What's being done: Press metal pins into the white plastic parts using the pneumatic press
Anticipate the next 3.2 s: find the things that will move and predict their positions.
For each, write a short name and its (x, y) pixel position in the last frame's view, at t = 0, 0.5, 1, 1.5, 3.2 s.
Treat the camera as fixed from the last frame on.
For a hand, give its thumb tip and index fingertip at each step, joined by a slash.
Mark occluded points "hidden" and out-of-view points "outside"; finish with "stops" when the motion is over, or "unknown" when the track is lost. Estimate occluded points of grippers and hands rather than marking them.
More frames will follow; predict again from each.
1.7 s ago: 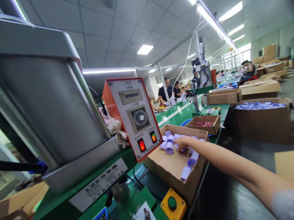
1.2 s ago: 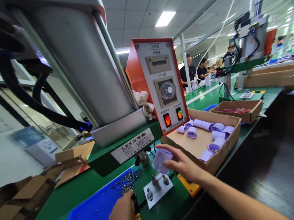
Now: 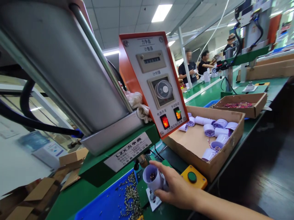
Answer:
right hand: (159, 195)/(149, 163) (194, 187)/(186, 177) (152, 193)/(148, 163) (154, 193)/(148, 164) (195, 191)/(189, 176)

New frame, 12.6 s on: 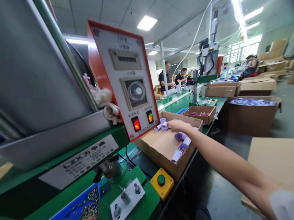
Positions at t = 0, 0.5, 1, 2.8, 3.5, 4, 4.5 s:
white plastic cylindrical part: (169, 125) (162, 132) (120, 184) (120, 198) (120, 194) (122, 198) (122, 198)
right hand: (168, 129)/(167, 126) (160, 137)/(158, 130) (113, 198)/(119, 162) (117, 213)/(117, 171) (117, 213)/(115, 175) (163, 199)/(156, 191) (164, 199)/(158, 195)

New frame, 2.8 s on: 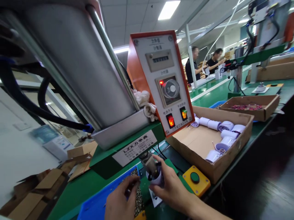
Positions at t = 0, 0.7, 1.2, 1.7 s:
left hand: (137, 181)/(139, 179) (152, 171)/(153, 170) unknown
right hand: (154, 187)/(151, 155) (154, 187)/(150, 157) (195, 187)/(188, 179) (196, 189)/(190, 183)

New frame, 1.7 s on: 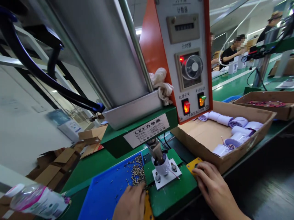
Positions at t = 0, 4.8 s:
left hand: (139, 188)/(142, 180) (136, 171)/(139, 168)
right hand: (198, 178)/(192, 172) (165, 173)/(164, 143)

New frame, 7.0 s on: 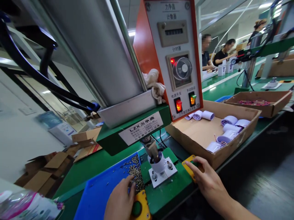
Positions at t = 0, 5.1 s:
right hand: (198, 173)/(186, 164) (176, 169)/(167, 156)

